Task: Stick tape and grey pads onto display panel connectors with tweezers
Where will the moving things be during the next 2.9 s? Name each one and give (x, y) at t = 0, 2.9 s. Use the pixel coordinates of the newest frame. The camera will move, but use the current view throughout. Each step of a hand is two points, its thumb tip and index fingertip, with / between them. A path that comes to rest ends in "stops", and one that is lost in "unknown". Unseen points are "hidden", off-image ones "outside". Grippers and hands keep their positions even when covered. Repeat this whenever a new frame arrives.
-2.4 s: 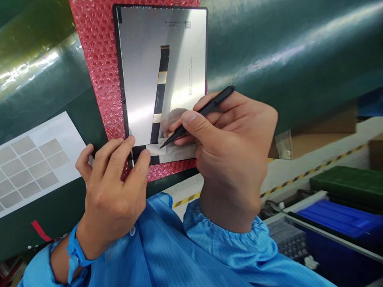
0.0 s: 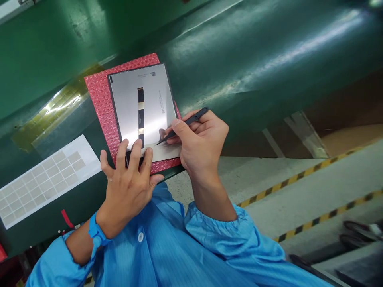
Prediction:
black tweezers: (183, 126) (156, 62)
right hand: (172, 120)/(179, 123) (145, 34)/(148, 62)

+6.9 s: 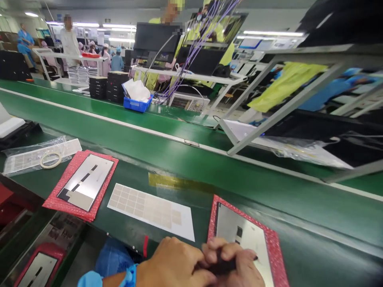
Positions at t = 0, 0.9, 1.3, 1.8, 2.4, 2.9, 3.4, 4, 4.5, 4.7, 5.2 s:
black tweezers: hidden (215, 192) (194, 173) (182, 167) (177, 163) (175, 164) (174, 167) (160, 164) (192, 168) (182, 201) (194, 165)
yellow tape strip sheet: (181, 184) (181, 184) (181, 184) (181, 184) (181, 184) (181, 184) (181, 184) (182, 172) (177, 149) (184, 169) (183, 181)
left hand: (215, 281)/(213, 276) (173, 206)/(168, 208) (170, 193)/(168, 196) (156, 184)/(157, 176) (155, 181)/(157, 177) (157, 182)/(158, 174) (147, 176)/(151, 173) (146, 177)/(151, 172) (155, 156)/(162, 167) (177, 163)/(177, 169) (174, 182)/(176, 178)

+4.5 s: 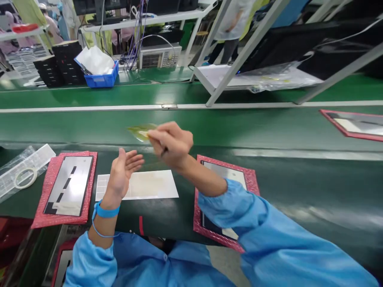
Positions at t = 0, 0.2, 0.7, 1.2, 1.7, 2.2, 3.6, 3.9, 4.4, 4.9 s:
black tweezers: (163, 149) (159, 186) (164, 145) (197, 135) (189, 132) (178, 143) (164, 147) (164, 146) (163, 147) (193, 143)
yellow tape strip sheet: (145, 132) (155, 152) (159, 164) (167, 158) (170, 153) (162, 155) (166, 154) stops
small yellow tape piece: hidden hidden hidden hidden hidden hidden hidden hidden (156, 160) (180, 158)
left hand: (124, 149)/(137, 155) (143, 153)/(149, 155) (149, 169)/(151, 163) (145, 162)/(142, 162) (141, 159)/(142, 155) (137, 160)/(137, 153) (147, 161)/(152, 158) (148, 160)/(152, 158) (148, 160)/(152, 159) (148, 156)/(150, 155)
right hand: (149, 134)/(146, 135) (152, 171)/(144, 172) (149, 155)/(145, 147) (176, 156)/(188, 154) (177, 149)/(185, 147) (171, 153)/(179, 150) (152, 148)/(161, 148) (154, 149)/(161, 148) (152, 150)/(160, 148) (183, 141)/(195, 141)

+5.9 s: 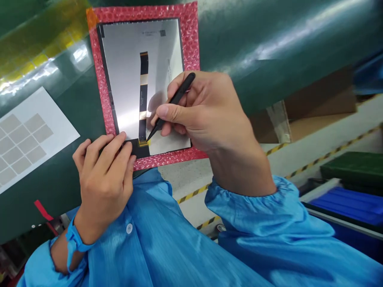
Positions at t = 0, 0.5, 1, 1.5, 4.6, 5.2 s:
black tweezers: (171, 107) (172, 105) (173, 105) (191, 100) (353, 22) (22, 148)
display panel on pink bubble wrap: (145, 88) (145, 88) (145, 88) (145, 88) (138, 106) (147, 101)
left hand: (128, 159)/(136, 147) (128, 159)/(140, 146) (127, 160)/(145, 146) (127, 164)/(149, 146) (159, 159)/(160, 157) (49, 190)/(43, 170)
right hand: (140, 109)/(172, 102) (138, 108)/(175, 103) (137, 108)/(176, 103) (162, 93)/(192, 95) outside/(285, 53) outside/(37, 151)

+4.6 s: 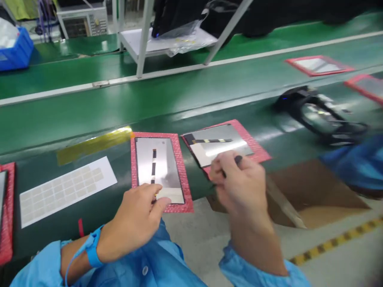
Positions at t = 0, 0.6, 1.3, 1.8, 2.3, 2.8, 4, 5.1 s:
black tweezers: (233, 163) (113, 179) (113, 165) (114, 164) (169, 166) (180, 177) (180, 178) (190, 179)
grey adhesive pad: (98, 176) (98, 176) (98, 176) (103, 182) (153, 182) (162, 192) (163, 193) (165, 194)
left hand: (168, 198)/(169, 199) (103, 206)/(101, 193) (102, 191)/(102, 177) (103, 191)/(102, 176) (114, 193)/(117, 182) (150, 204)/(151, 191) (149, 201)/(158, 192) (161, 212)/(157, 191)
right hand: (219, 148)/(221, 165) (98, 181)/(111, 182) (102, 167)/(114, 166) (100, 165)/(112, 165) (159, 162)/(170, 168) (167, 172)/(176, 179) (167, 172)/(177, 179) (180, 172)/(187, 179)

